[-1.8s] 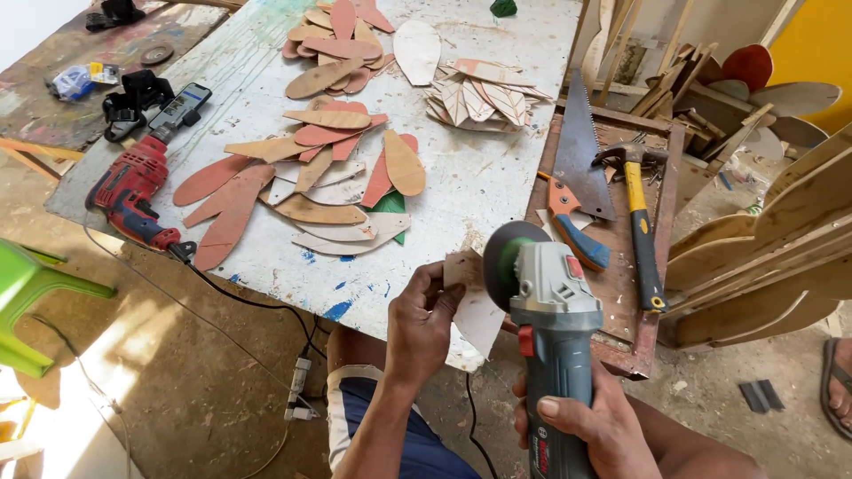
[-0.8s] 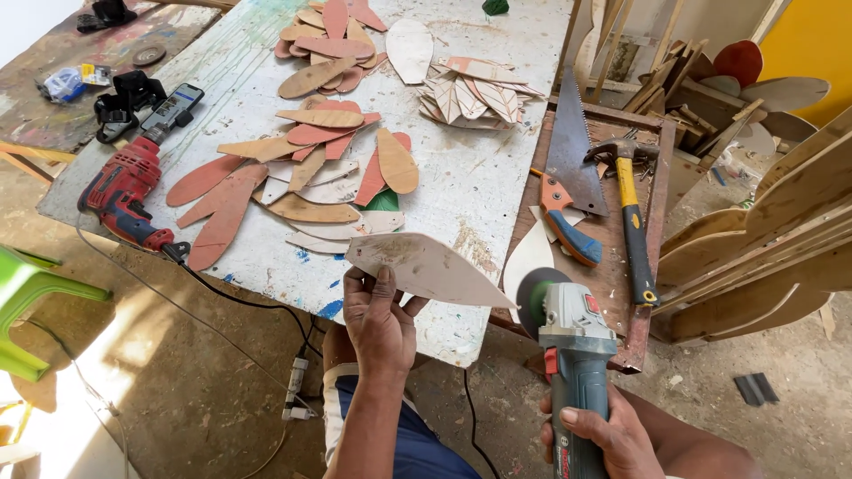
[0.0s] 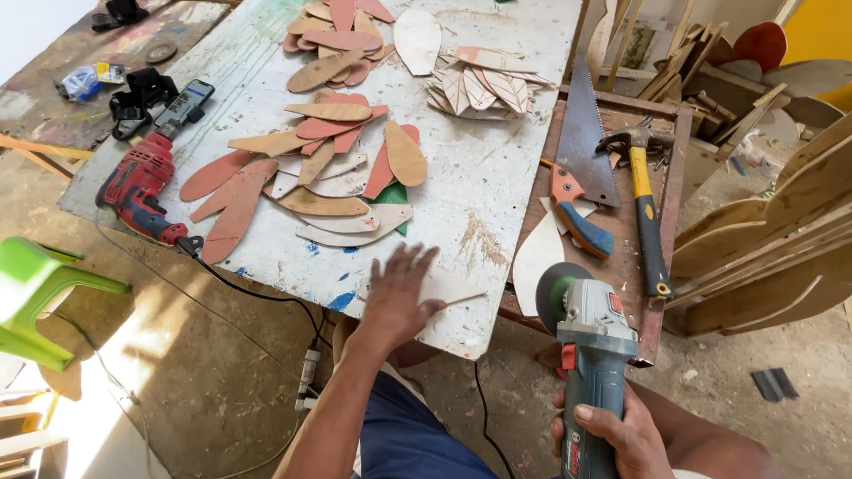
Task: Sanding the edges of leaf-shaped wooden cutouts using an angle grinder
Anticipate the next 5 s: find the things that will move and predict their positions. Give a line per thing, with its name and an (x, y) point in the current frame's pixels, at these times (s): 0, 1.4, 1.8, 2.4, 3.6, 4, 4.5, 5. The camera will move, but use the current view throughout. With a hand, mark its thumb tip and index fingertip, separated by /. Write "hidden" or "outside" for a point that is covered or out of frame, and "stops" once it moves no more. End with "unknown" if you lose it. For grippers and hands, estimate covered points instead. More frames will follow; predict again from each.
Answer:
gray and blue angle grinder: (591, 362) (570, 366) (587, 370) (593, 365) (560, 352) (559, 352) (577, 358) (569, 355)
pale pointed leaf-shaped wooden cutout: (439, 290) (456, 257) (427, 246) (420, 281) (457, 286) (465, 299) (451, 289) (460, 320)
left hand: (443, 306)/(435, 248) (437, 254)/(438, 249) (410, 243)/(398, 246) (440, 301)/(431, 260) (453, 287)/(464, 277) (448, 303)/(470, 289) (452, 291)/(458, 272) (460, 324)/(462, 311)
right hand: (582, 403)/(575, 374) (569, 433)/(552, 393) (583, 426)/(569, 386) (587, 418)/(570, 389) (563, 420)/(534, 398) (569, 427)/(540, 389) (583, 421)/(555, 382) (579, 416)/(545, 392)

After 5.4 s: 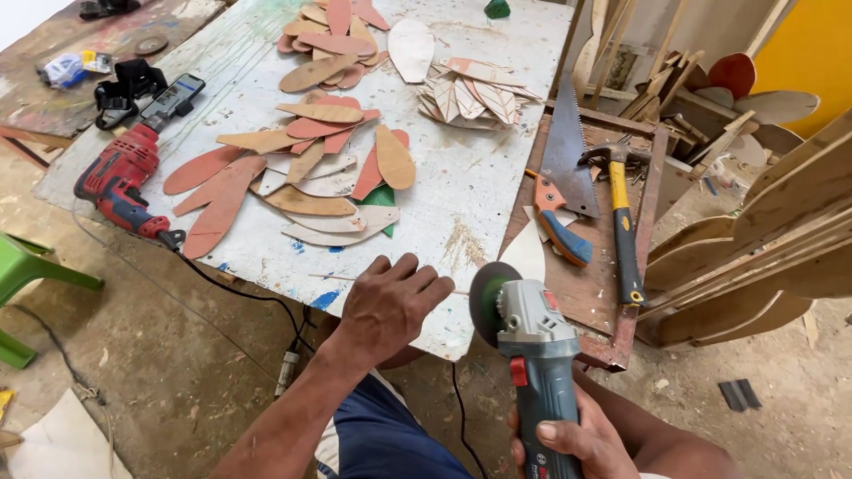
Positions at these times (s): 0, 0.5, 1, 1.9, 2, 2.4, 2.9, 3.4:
gray and blue angle grinder: (539, 359) (535, 366) (541, 366) (550, 365) (544, 365) (531, 360) (545, 346) (527, 344)
pale pointed leaf-shaped wooden cutout: (399, 285) (394, 287) (399, 284) (411, 301) (415, 306) (426, 322) (442, 316) (439, 286)
left hand: (440, 283)/(440, 284) (436, 286)/(432, 288) (422, 277)/(422, 288) (422, 330)/(403, 272) (423, 332)/(406, 278) (429, 316)/(406, 272) (440, 295)/(438, 294) (425, 270)/(427, 271)
right hand: (542, 424)/(522, 385) (537, 430)/(517, 380) (539, 431)/(523, 389) (535, 405)/(536, 373) (529, 411)/(528, 373) (516, 408)/(520, 369) (536, 389)/(531, 363) (517, 406)/(509, 375)

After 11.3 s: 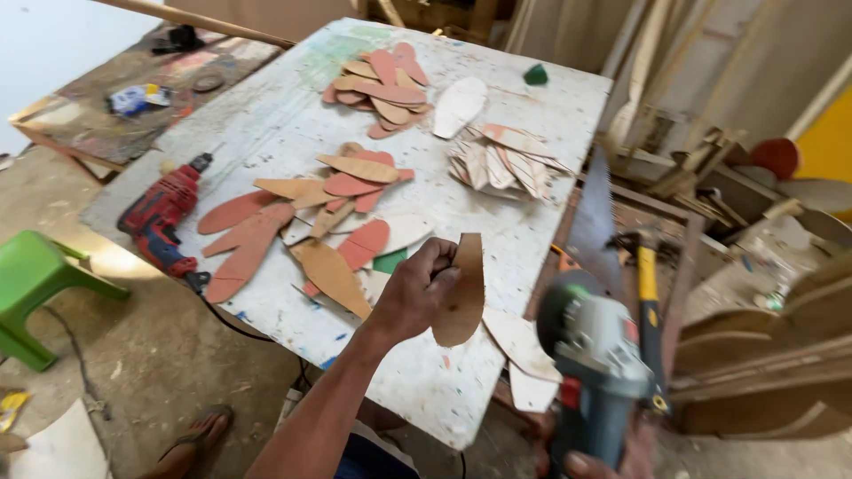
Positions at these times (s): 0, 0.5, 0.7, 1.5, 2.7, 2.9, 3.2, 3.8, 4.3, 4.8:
gray and blue angle grinder: (595, 373) (572, 405) (569, 413) (581, 432) (579, 441) (591, 442) (609, 443) (588, 440) (567, 437) (598, 435)
rounded wooden cutout with one tan and one red face: (461, 293) (502, 359) (496, 348) (451, 310) (462, 349) (460, 341) (468, 334) (460, 339) (455, 346) (435, 355)
left hand: (456, 271)/(457, 265) (486, 335)/(512, 297) (485, 328)/(492, 296) (411, 301)/(395, 276) (439, 343)/(439, 342) (420, 333)/(414, 328) (441, 331)/(438, 325) (428, 335)/(426, 328) (436, 345)/(435, 342) (438, 313)/(448, 307)
right hand: (571, 458)/(579, 397) outside/(538, 425) outside/(543, 429) outside/(555, 472) outside/(555, 469) outside/(572, 456) outside outside/(565, 464) outside/(549, 470) outside

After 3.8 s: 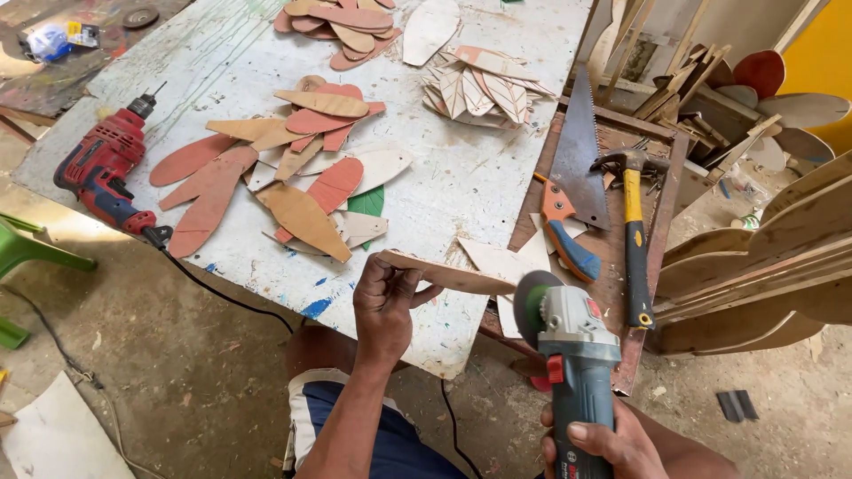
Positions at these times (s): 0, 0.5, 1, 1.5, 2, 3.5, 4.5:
gray and blue angle grinder: (576, 365) (556, 362) (586, 363) (524, 366) (584, 354) (540, 375) (547, 394)
rounded wooden cutout with one tan and one red face: (450, 275) (445, 279) (426, 297) (448, 351) (460, 357) (449, 382) (459, 363)
left hand: (417, 273)/(415, 266) (426, 279)/(424, 276) (427, 255)/(436, 250) (480, 295)/(477, 304) (489, 325)/(513, 324) (489, 345)/(495, 350) (469, 308)/(485, 300)
right hand: (575, 421)/(555, 389) (562, 433)/(539, 395) (573, 452)/(562, 412) (521, 454)/(506, 390) (566, 413)/(571, 369) (534, 463)/(525, 395) outside/(532, 400)

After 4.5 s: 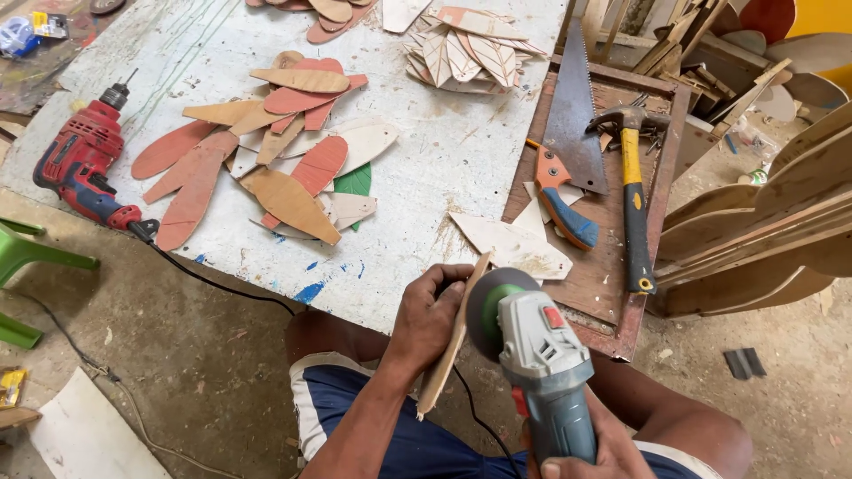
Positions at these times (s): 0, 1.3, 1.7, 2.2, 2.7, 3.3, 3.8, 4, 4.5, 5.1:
gray and blue angle grinder: (543, 366) (546, 344) (535, 343) (538, 351) (511, 345) (571, 337) (583, 337) (554, 342) (530, 347) (572, 339)
rounded wooden cutout with one tan and one red face: (453, 339) (399, 270) (394, 258) (381, 257) (376, 268) (395, 239) (396, 184) (435, 209) (451, 245) (437, 329)
left hand: (460, 284)/(477, 275) (388, 270)/(388, 264) (384, 259)/(378, 247) (331, 245)/(352, 251) (329, 264)/(347, 268) (321, 194)/(376, 189) (377, 191)/(373, 173) (409, 208)/(405, 182) (429, 242)/(439, 217) (421, 312)/(444, 291)
right hand: (546, 463)/(529, 372) (557, 414)/(531, 378) (548, 427)/(518, 376) (547, 437)/(519, 375) (522, 431)/(496, 372) (572, 398)/(554, 348) (579, 396)/(564, 360) (549, 420)/(532, 364) (526, 430)/(511, 363) (562, 404)/(551, 345)

